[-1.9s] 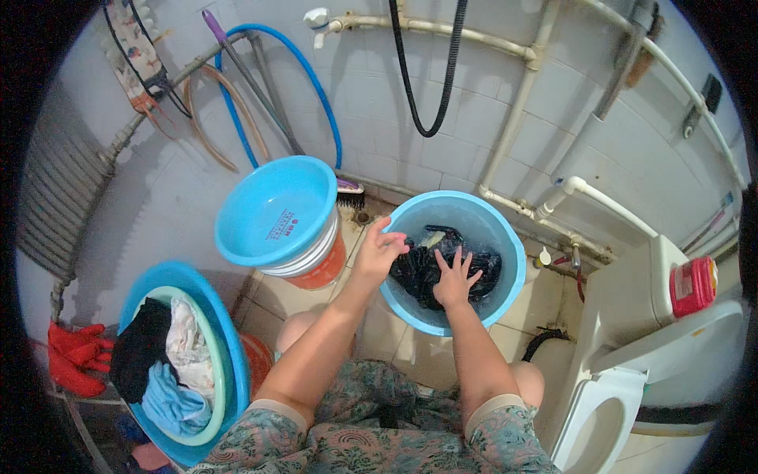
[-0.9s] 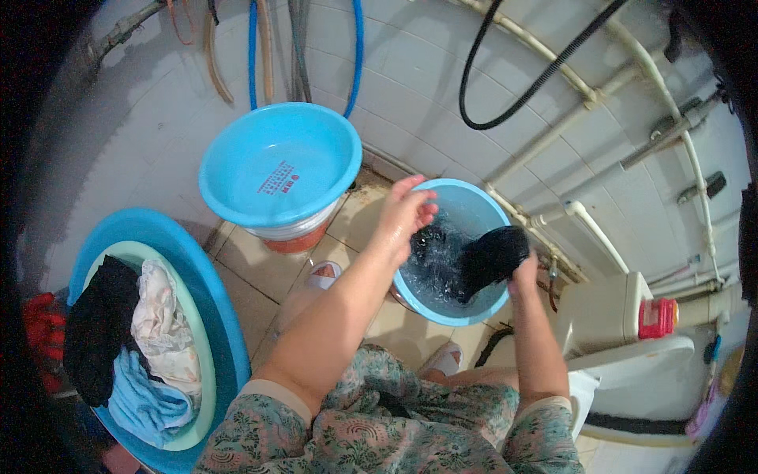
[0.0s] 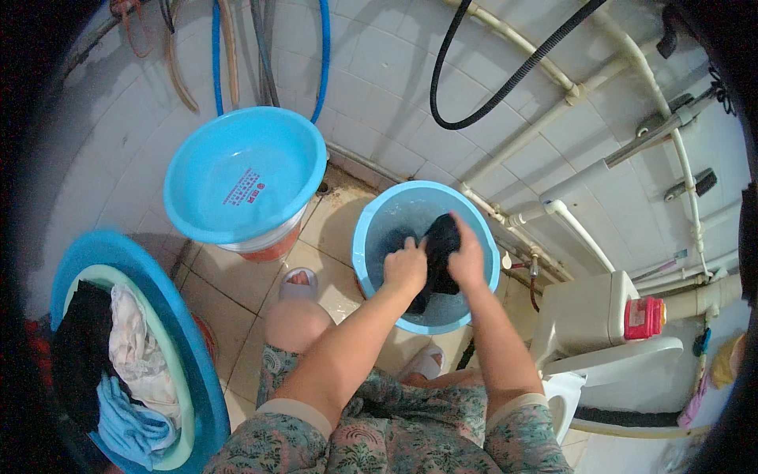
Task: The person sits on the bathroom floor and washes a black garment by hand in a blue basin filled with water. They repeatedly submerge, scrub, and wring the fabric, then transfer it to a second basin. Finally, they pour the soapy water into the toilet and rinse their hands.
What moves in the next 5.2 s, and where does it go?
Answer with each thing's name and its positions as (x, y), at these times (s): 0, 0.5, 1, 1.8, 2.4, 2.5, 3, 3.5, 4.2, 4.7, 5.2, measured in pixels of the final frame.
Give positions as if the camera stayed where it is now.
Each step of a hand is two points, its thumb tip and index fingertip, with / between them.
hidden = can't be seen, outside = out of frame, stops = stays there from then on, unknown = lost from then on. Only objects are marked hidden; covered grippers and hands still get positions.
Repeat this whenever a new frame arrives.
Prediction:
black garment: (436, 257) (440, 270) (423, 262) (470, 251) (447, 256) (450, 262) (449, 260) (441, 265) (407, 239) (423, 264) (400, 285)
left hand: (421, 263)/(421, 241) (409, 274)/(408, 263) (406, 271)/(397, 256) (400, 257)/(393, 241) (405, 266)/(401, 245) (407, 268)/(403, 248) (413, 273)/(410, 256) (436, 268)/(434, 201) (407, 209)/(409, 179) (401, 248)/(419, 220) (394, 258)/(395, 243)
right hand: (457, 251)/(454, 214) (398, 274)/(405, 249) (444, 252)/(445, 233) (539, 223)/(537, 187) (408, 274)/(398, 245) (402, 274)/(397, 249) (398, 268)/(395, 250) (468, 248)/(455, 214) (419, 274)/(428, 260) (441, 276)/(470, 253) (413, 269)/(429, 250)

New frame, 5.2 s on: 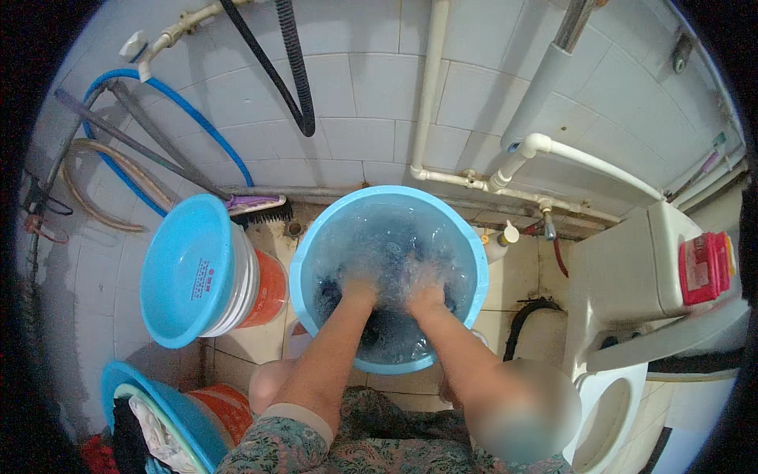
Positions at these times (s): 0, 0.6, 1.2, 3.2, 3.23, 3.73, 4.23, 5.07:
black garment: (393, 306) (399, 296) (377, 288) (382, 281) (379, 279) (385, 286) (371, 290) (366, 289)
left hand: (377, 280)/(374, 262) (392, 284)/(380, 263) (340, 236)/(365, 230) (353, 231)/(351, 218) (354, 232)/(352, 219) (378, 255)/(407, 271) (350, 239)/(381, 252) (314, 226)/(327, 233)
right hand: (401, 284)/(412, 255) (431, 276)/(428, 257) (382, 301)/(396, 250) (430, 248)/(409, 243) (427, 250)/(401, 244) (423, 257)/(422, 246) (380, 301)/(377, 302) (395, 272)/(426, 234)

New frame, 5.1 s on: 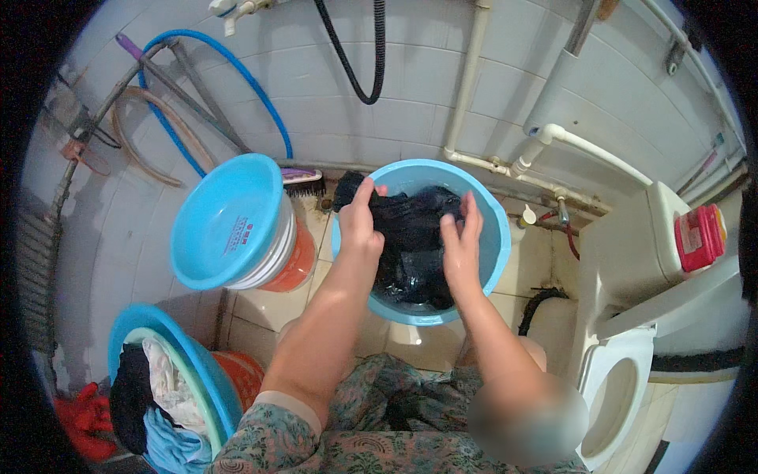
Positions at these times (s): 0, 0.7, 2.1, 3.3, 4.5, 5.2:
black garment: (410, 237) (423, 236) (454, 257) (385, 224) (415, 236) (433, 240)
left hand: (367, 180)/(378, 187) (427, 205)/(429, 204) (461, 285)/(445, 275) (344, 176)/(355, 163) (377, 177)/(416, 190) (423, 205)/(405, 198)
right hand: (439, 219)/(464, 193) (419, 259)/(430, 233) (479, 197)/(463, 204) (417, 262)/(421, 240) (427, 267)/(414, 228) (454, 208)/(466, 204)

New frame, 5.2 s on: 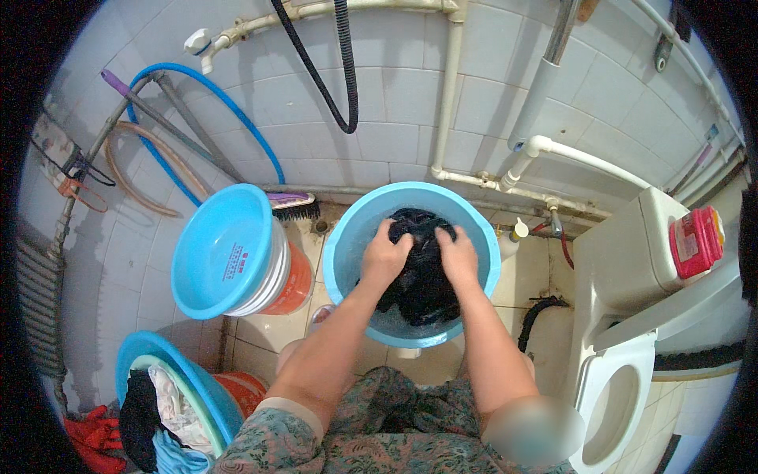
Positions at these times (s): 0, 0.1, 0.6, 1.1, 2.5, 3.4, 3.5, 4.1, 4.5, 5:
black garment: (420, 263) (425, 260) (412, 271) (402, 260) (408, 270) (414, 265) (417, 268) (420, 260) (406, 265) (395, 263)
left hand: (408, 230)/(391, 222) (402, 232)/(381, 220) (398, 262)/(378, 241) (382, 217)/(389, 210) (389, 269)/(366, 246) (413, 229)/(389, 213) (419, 233)/(391, 219) (390, 262)/(375, 213) (406, 246)/(392, 214) (358, 286)/(379, 221)
right hand: (439, 230)/(453, 224) (451, 234)/(469, 218) (419, 259)/(435, 250) (411, 255)/(420, 250) (426, 262)/(437, 247) (438, 230)/(434, 227) (437, 232)/(428, 233) (442, 223)/(448, 226) (418, 277)/(440, 215) (431, 261)/(435, 236)

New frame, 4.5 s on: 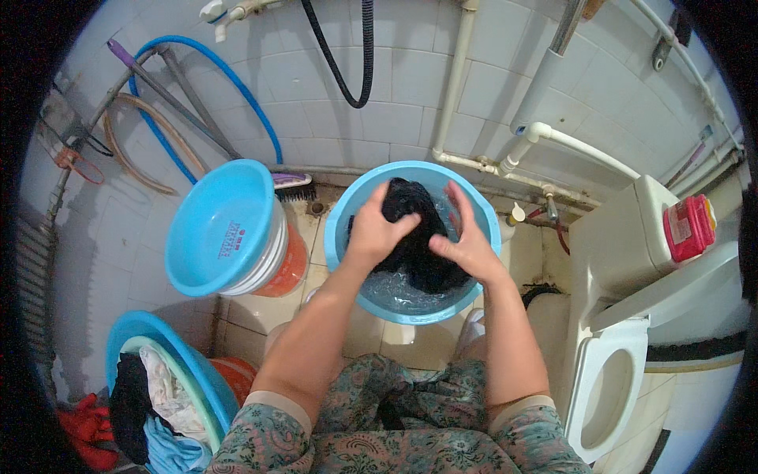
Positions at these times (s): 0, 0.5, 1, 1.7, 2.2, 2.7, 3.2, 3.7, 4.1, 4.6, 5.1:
black garment: (415, 237) (405, 233) (415, 217) (410, 263) (402, 241) (416, 221) (441, 234) (422, 233) (406, 229) (391, 223) (413, 244)
left hand: (416, 217)/(403, 186) (376, 247)/(397, 185) (368, 201)/(352, 183) (384, 245)/(376, 219) (382, 193)/(401, 200) (397, 181)/(402, 180) (440, 216)/(430, 205) (417, 250)/(409, 186) (396, 204)/(403, 184) (345, 181)/(358, 172) (381, 240)/(396, 209)
right hand: (427, 248)/(450, 190) (437, 237)/(441, 213) (475, 221)/(485, 198) (421, 257)/(429, 227) (424, 249)/(420, 206) (417, 245)/(450, 191) (462, 200)/(448, 199) (420, 211)/(437, 201) (442, 262)/(444, 210) (463, 244)/(464, 216) (432, 272)/(447, 212)

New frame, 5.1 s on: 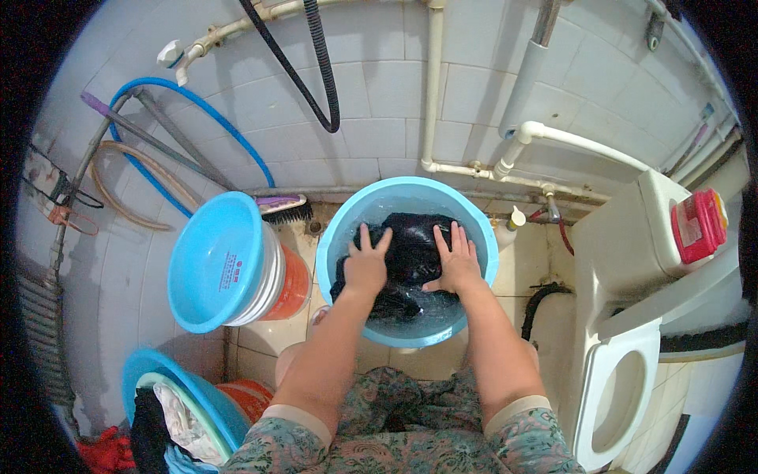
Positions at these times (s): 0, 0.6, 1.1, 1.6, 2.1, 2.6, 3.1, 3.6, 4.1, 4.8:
black garment: (406, 263) (398, 266) (381, 260) (418, 263) (403, 274) (409, 296) (384, 261) (389, 244) (420, 232) (408, 255)
left hand: (374, 262)/(386, 229) (372, 229)/(390, 237) (366, 208)/(386, 194) (398, 230)/(394, 226) (381, 255)/(373, 217) (394, 276)/(398, 255) (357, 244)/(377, 208) (325, 233)/(342, 190) (345, 215)/(366, 208) (389, 231)/(395, 220)
right hand: (429, 289)/(438, 226) (426, 259)/(415, 240) (389, 295)/(375, 242) (443, 241)/(437, 218) (420, 296)/(428, 235) (418, 293)/(422, 252) (414, 302)/(420, 241) (438, 231)/(448, 217) (458, 221)/(462, 207) (420, 234)/(437, 198)

